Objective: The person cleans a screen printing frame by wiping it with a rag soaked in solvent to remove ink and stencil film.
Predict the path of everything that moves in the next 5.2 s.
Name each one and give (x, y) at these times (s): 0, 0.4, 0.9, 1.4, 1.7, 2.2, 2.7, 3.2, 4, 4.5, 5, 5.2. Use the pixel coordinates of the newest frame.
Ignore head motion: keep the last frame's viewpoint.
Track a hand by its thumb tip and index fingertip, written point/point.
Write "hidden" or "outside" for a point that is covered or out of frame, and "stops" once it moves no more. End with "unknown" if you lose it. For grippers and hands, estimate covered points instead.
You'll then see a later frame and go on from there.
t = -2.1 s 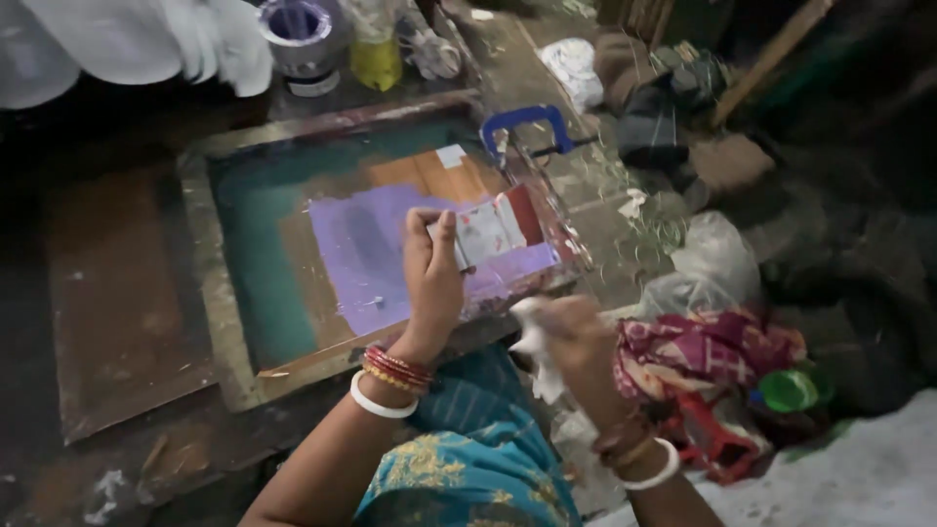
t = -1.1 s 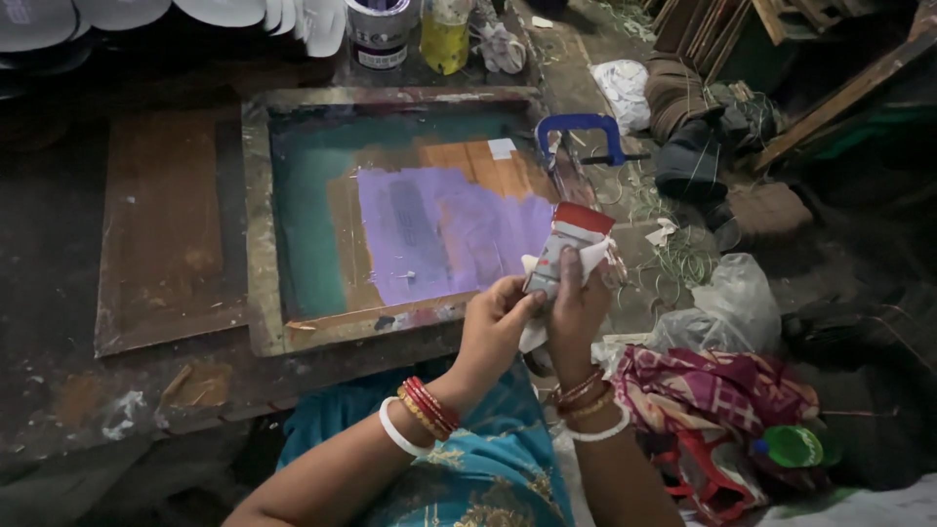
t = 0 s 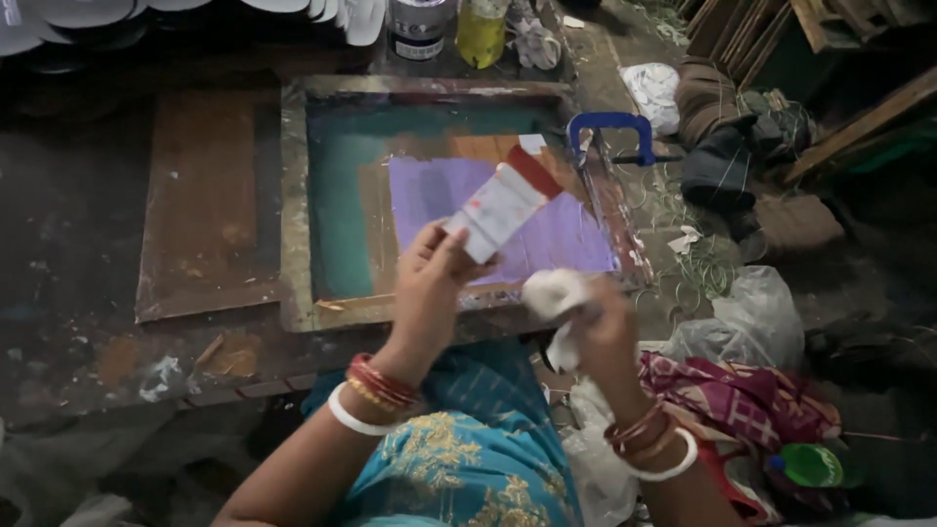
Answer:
small squeegee with red blade: (502, 203) (557, 238) (524, 280) (488, 282) (447, 237) (380, 264) (188, 370) (176, 376) (205, 358) (193, 362) (217, 359) (204, 377)
white rag: (556, 303) (578, 276) (592, 257) (515, 253) (463, 323) (406, 272) (286, 297) (194, 358) (289, 346) (267, 354) (283, 333) (261, 278)
left hand: (460, 231)/(475, 222) (519, 279)/(506, 283) (497, 281)/(501, 241) (451, 247)/(441, 253) (389, 222)/(386, 233) (360, 259)/(348, 268) (157, 371)/(147, 383) (174, 364)/(163, 374) (190, 357)/(149, 366) (197, 363)/(182, 370) (197, 364)/(189, 364) (174, 384)/(182, 384)
right hand: (566, 299)/(555, 279) (543, 273)/(535, 272) (587, 246)/(576, 253) (525, 242)/(523, 221) (490, 326)/(475, 303) (422, 281)/(399, 260) (279, 266)/(256, 268) (195, 363)/(176, 358) (238, 333)/(225, 321) (227, 347)/(223, 316) (246, 324)/(233, 301) (235, 263)/(229, 249)

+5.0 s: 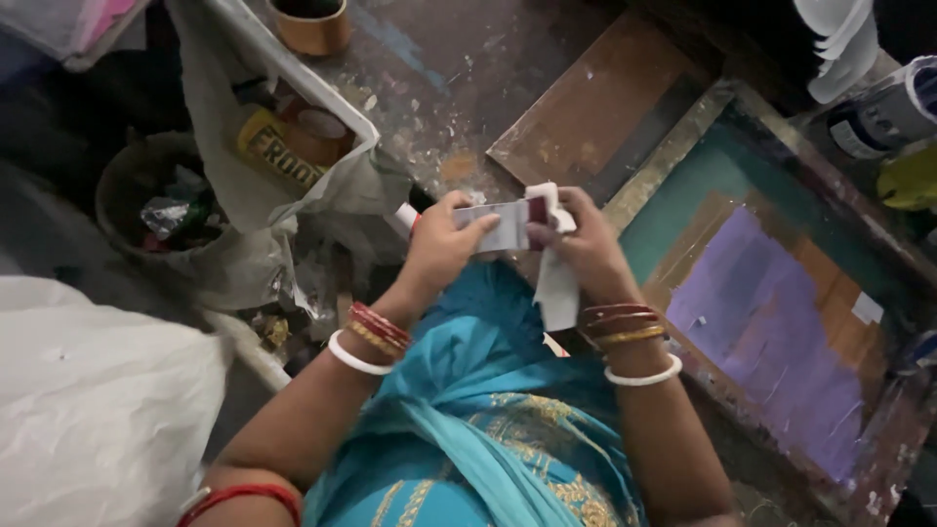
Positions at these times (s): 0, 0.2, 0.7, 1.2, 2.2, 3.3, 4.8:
small squeegee with red blade: (501, 225) (475, 224) (487, 198) (491, 210) (518, 223) (534, 244) (563, 267)
white rag: (553, 256) (591, 209) (513, 295) (523, 190) (600, 274) (564, 221) (633, 288)
left hand: (490, 215)/(482, 208) (460, 209)/(458, 212) (465, 179)/(459, 191) (480, 185)/(477, 204) (482, 191)/(486, 214) (519, 202)/(516, 225) (559, 258)/(551, 223)
right hand: (542, 224)/(550, 201) (593, 182)/(596, 167) (524, 294)/(514, 273) (529, 230)/(524, 196) (602, 276)/(599, 247) (580, 231)/(587, 197) (627, 274)/(617, 250)

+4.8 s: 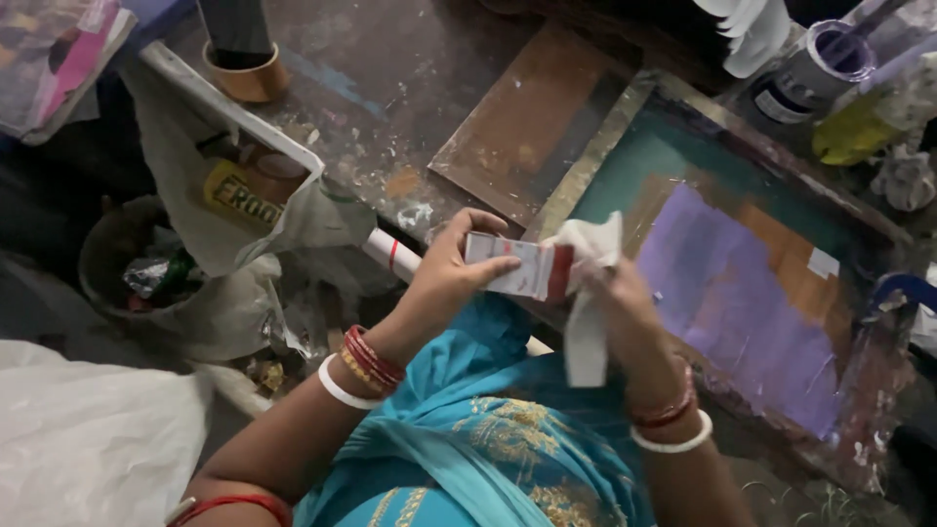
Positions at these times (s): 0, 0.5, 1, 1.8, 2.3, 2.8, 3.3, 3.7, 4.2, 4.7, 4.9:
small squeegee with red blade: (520, 268) (525, 259) (516, 255) (458, 214) (497, 247) (482, 230) (487, 238) (527, 265) (510, 275) (525, 272) (529, 262)
white rag: (589, 278) (570, 282) (557, 275) (496, 294) (546, 250) (521, 263) (556, 256) (571, 261) (544, 285) (585, 265) (581, 280)
left hand: (514, 260)/(503, 230) (520, 267)/(510, 256) (509, 257)/(503, 249) (424, 209)/(441, 208) (476, 224)/(486, 225) (452, 215)/(459, 213) (444, 214)/(467, 212) (517, 249)/(515, 248) (521, 274)/(506, 273) (524, 288)/(509, 288) (528, 284)/(515, 282)
right hand: (580, 265)/(569, 245) (540, 274)/(547, 261) (534, 262)/(544, 252) (515, 302)/(498, 278) (550, 246)/(546, 209) (515, 282)/(501, 245) (576, 266)/(571, 230) (568, 225)/(573, 242) (573, 227)/(555, 219) (602, 202)/(611, 211) (600, 225)/(587, 226)

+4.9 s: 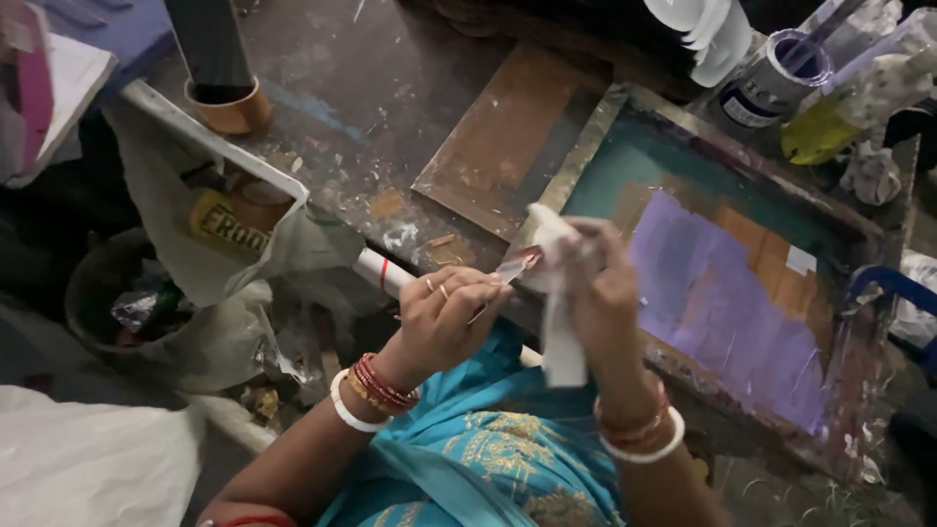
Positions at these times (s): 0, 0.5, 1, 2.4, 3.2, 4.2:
small squeegee with red blade: (508, 269) (519, 280) (463, 247) (553, 236) (422, 249) (401, 163)
white rag: (559, 285) (539, 282) (585, 257) (519, 304) (511, 276) (475, 218)
left hand: (507, 291)/(495, 290) (511, 296)/(499, 296) (432, 226)/(435, 237) (510, 255)/(512, 248) (406, 235)/(408, 245) (377, 166)/(366, 151)
right hand: (574, 231)/(562, 233) (558, 227)/(568, 241) (584, 217)/(594, 212) (541, 258)/(515, 246) (514, 257)/(510, 228) (465, 274)/(479, 227)

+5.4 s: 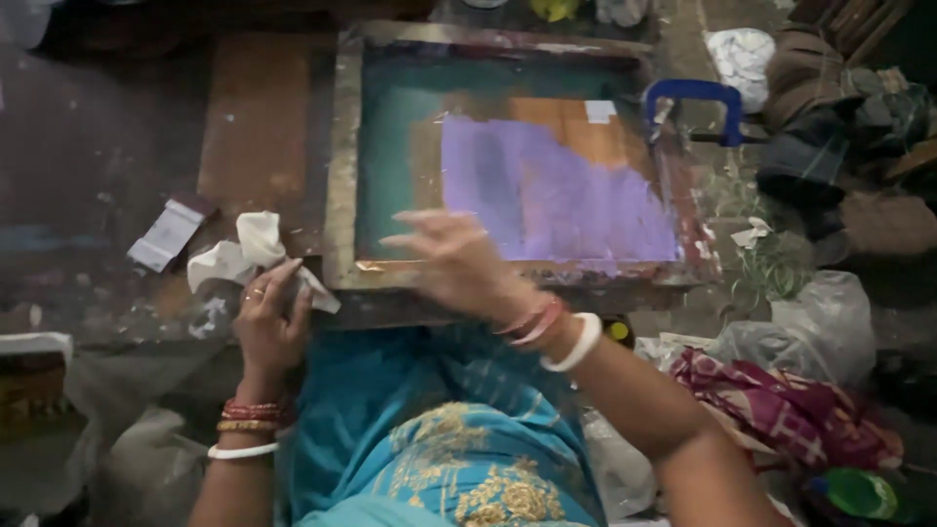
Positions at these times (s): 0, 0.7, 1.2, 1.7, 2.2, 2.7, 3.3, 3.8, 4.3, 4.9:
ink-stained brown tape and paper mask: (542, 187) (542, 187) (542, 187) (531, 184) (530, 186) (570, 197) (542, 184) (542, 182) (548, 205) (538, 187)
left hand: (304, 288)/(298, 263) (386, 286)/(380, 268) (351, 305)/(367, 293) (396, 241)/(403, 216) (398, 230)/(401, 213) (403, 236)/(405, 227) (420, 222)/(420, 205) (444, 171)/(442, 173) (462, 68)/(454, 61) (358, 244)/(351, 224)
right hand: (412, 270)/(396, 237) (768, 279)/(767, 274) (653, 252)/(651, 243) (414, 256)/(425, 255) (551, 155)/(561, 152) (772, 100)/(765, 111) (697, 209)/(700, 205) (693, 250)/(703, 237) (707, 269)/(704, 255) (682, 259)/(674, 247)

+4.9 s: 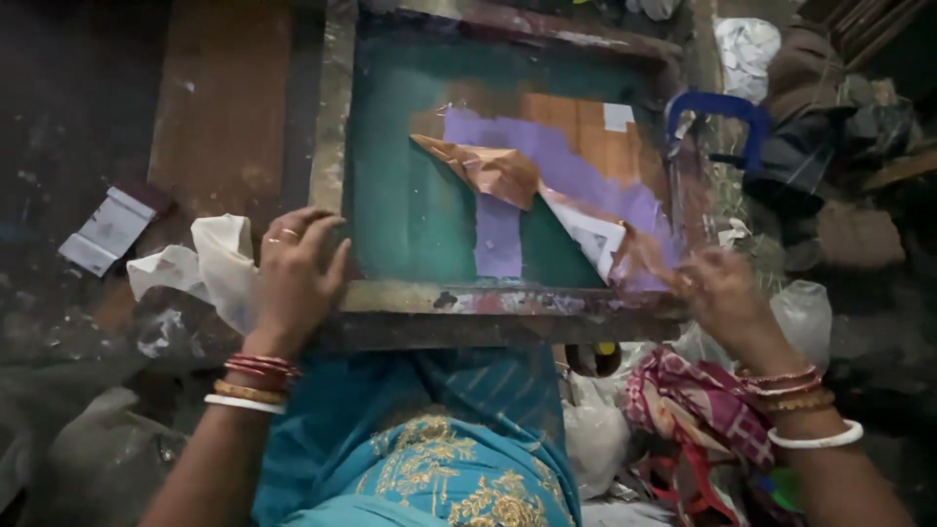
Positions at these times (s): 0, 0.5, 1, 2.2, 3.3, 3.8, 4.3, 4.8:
ink-stained brown tape and paper mask: (549, 190) (556, 178) (565, 176) (544, 114) (458, 79) (369, 80) outside (54, 298)
left hand: (348, 244)/(341, 221) (592, 268)/(605, 257) (613, 217)/(613, 218) (519, 106)/(517, 111) (449, 101)/(443, 96) (357, 107)/(348, 95) outside (34, 346)/(27, 345)
right hand: (690, 285)/(683, 271) (671, 282)/(664, 269) (730, 278)/(744, 267) (732, 309)/(732, 291) (757, 407)/(760, 397) (744, 409)/(746, 401) (611, 261)/(613, 244) (466, 168)/(441, 153)

